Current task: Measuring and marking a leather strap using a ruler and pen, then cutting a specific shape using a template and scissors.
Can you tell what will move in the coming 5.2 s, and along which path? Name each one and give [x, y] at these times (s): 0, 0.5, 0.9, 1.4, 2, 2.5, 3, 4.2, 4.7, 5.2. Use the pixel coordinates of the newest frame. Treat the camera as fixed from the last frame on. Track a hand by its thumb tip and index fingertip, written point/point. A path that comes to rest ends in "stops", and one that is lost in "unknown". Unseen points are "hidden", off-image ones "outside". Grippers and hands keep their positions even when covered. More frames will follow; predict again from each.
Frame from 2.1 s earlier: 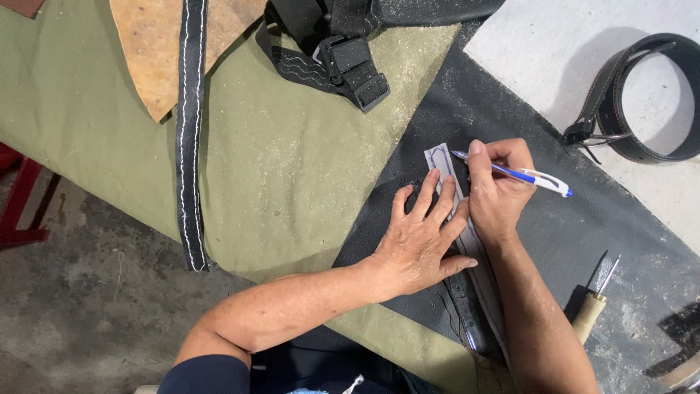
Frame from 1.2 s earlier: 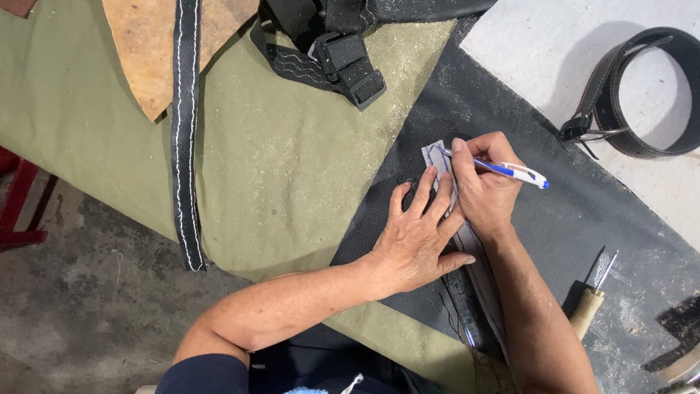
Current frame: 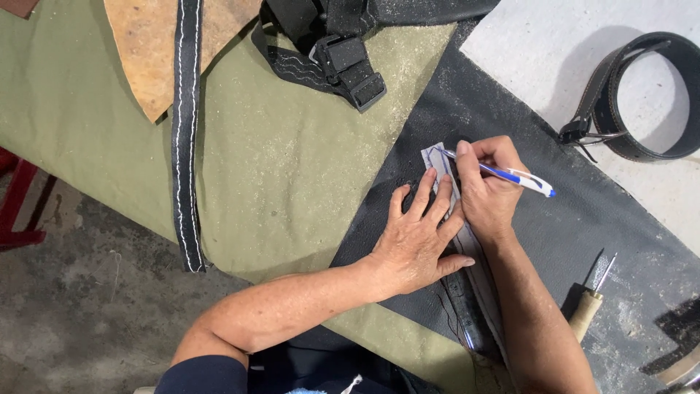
blue and white ballpoint pen: [499, 173] [514, 171] [510, 175] [496, 378] outside outside outside outside [568, 308] [590, 285]
black leather strap with marked pale backing: [479, 276] [479, 276] [479, 276] [479, 276] [479, 276] [480, 287] [516, 353] [461, 365] [429, 275] [427, 299]
clear plastic ruler: [456, 298] [456, 298] [456, 298] [466, 329] [562, 376] [626, 315] [619, 337] stops
left hand: [473, 264]/[462, 205] [473, 264]/[464, 203] [468, 273]/[465, 213] [441, 308]/[450, 286] [494, 337]/[500, 347] [441, 165]/[439, 133] [540, 323]/[604, 308] outside [250, 332]/[256, 289] [491, 293]/[514, 264]
right hand: [461, 142]/[466, 154] [478, 138]/[480, 154] [488, 144]/[470, 143] [460, 351]/[485, 329] [511, 367]/[542, 368] [604, 368]/[646, 379] outside/[618, 368] outside [538, 278]/[543, 283] [587, 253]/[566, 237]

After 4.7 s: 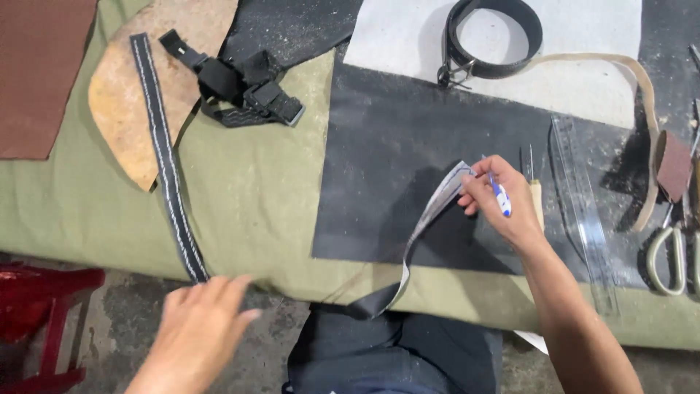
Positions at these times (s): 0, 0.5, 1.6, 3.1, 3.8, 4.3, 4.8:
blue and white ballpoint pen: [495, 188] [508, 167] [502, 178] stops
black leather strap with marked pale backing: [413, 239] [421, 265] [428, 277] stops
left hand: [263, 314]/[260, 283] [443, 210]/[449, 181] [438, 197]/[448, 182] stops
right hand: [463, 177]/[471, 180] [491, 145]/[476, 145] [466, 157]/[473, 167] [466, 154]/[474, 167] stops

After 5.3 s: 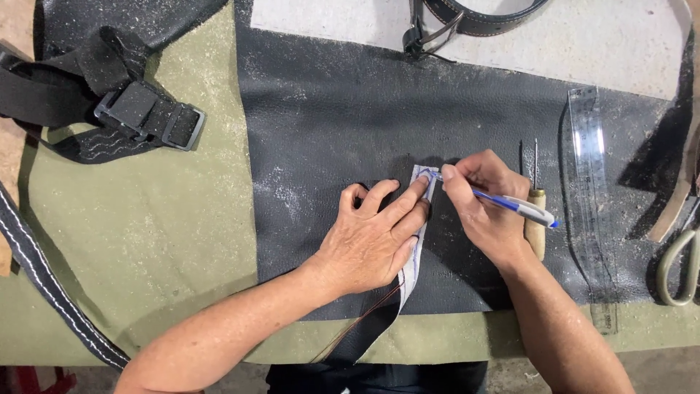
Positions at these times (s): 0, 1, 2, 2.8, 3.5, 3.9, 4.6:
blue and white ballpoint pen: [495, 200] [491, 204] [485, 204] [486, 205] [482, 205] [473, 209] [478, 205]
right hand: [451, 165]/[457, 181] [441, 175]/[450, 182] [435, 174]/[444, 186] [436, 175]/[445, 185] [434, 174]/[443, 188] [421, 180]/[432, 189] [429, 174]/[438, 184]

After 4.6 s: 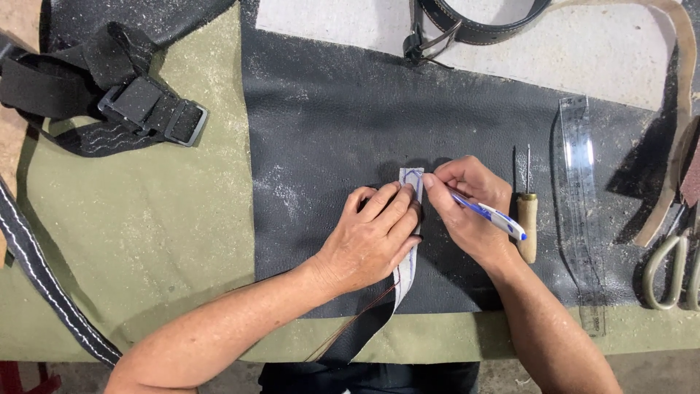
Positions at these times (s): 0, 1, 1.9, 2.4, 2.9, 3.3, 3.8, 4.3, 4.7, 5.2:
blue and white ballpoint pen: [472, 206] [497, 208] [500, 159] stops
black leather strap with marked pale backing: [404, 281] [400, 285] [403, 306] [419, 304] [416, 304] [401, 306] [399, 316] [399, 318] [403, 317] [358, 318]
large metal scissors: [685, 232] [685, 232] [685, 232] [685, 232] [685, 232] [685, 232] [689, 218] [679, 245] [648, 286] [437, 241]
left hand: [419, 236]/[414, 210] [406, 221]/[397, 188] [429, 231]/[424, 197] [442, 233]/[431, 204] [422, 222]/[422, 218] [402, 213]/[405, 214] [410, 228]/[418, 227] [414, 232]/[419, 234] [420, 242]/[423, 242] [381, 215]/[384, 204]
right hand: [426, 174]/[435, 185] [472, 160]/[469, 164] [504, 183]/[483, 172] [456, 213]/[451, 207] [451, 213]/[445, 212] [656, 241]/[680, 236] [668, 255]/outside [652, 288]/[685, 301] [614, 326]/[589, 318] [436, 299]/[416, 268]

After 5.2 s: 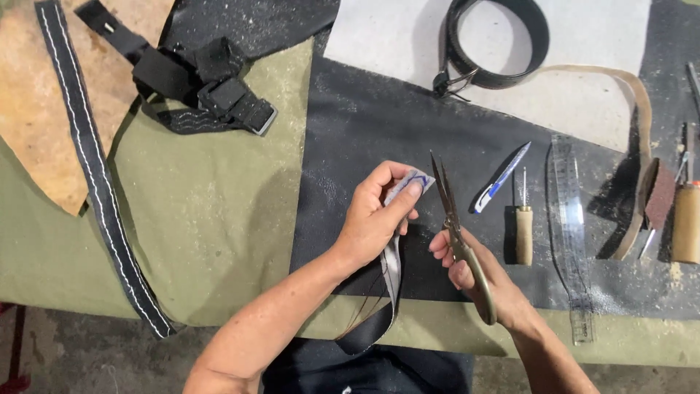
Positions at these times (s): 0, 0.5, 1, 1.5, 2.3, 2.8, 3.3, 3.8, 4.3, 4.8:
large metal scissors: [454, 228] [443, 225] [435, 226] [434, 227] [433, 227] [433, 228] [434, 227] [437, 229] [439, 235] [450, 241]
left hand: [419, 188]/[419, 183] [423, 194]/[413, 175] [422, 195]/[412, 173] [421, 196]/[413, 171] [422, 196]/[413, 174] [421, 195]/[412, 175] [421, 197]/[413, 175] [424, 204]/[414, 177] [428, 204]/[415, 177] [437, 210]/[427, 186]
right hand: [456, 262]/[434, 253] [438, 261]/[436, 260] [435, 247]/[437, 262] [436, 249]/[437, 262] [438, 269]/[433, 258] [435, 261]/[436, 265] [434, 250]/[441, 269] [439, 256]/[442, 268] [441, 273]/[437, 261] [449, 256]/[447, 273]

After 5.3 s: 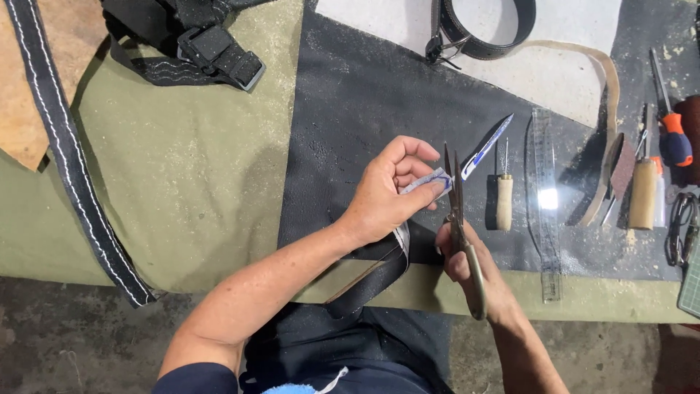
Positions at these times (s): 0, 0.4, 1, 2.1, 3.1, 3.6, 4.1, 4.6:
large metal scissors: [457, 222] [456, 224] [473, 221] [474, 255] [465, 251] stops
left hand: [438, 188]/[435, 156] [439, 194]/[438, 159] [438, 180]/[435, 161] [440, 213]/[440, 161] [437, 214]/[437, 157] [436, 214]/[438, 155] [435, 212]/[436, 154] [437, 218]/[439, 159]
right hand: [451, 254]/[433, 244] [450, 237]/[438, 253] [474, 255]/[439, 235] [474, 281]/[476, 292] [463, 271]/[474, 285] [471, 286]/[468, 286] [465, 272]/[473, 287] [465, 278]/[472, 287]

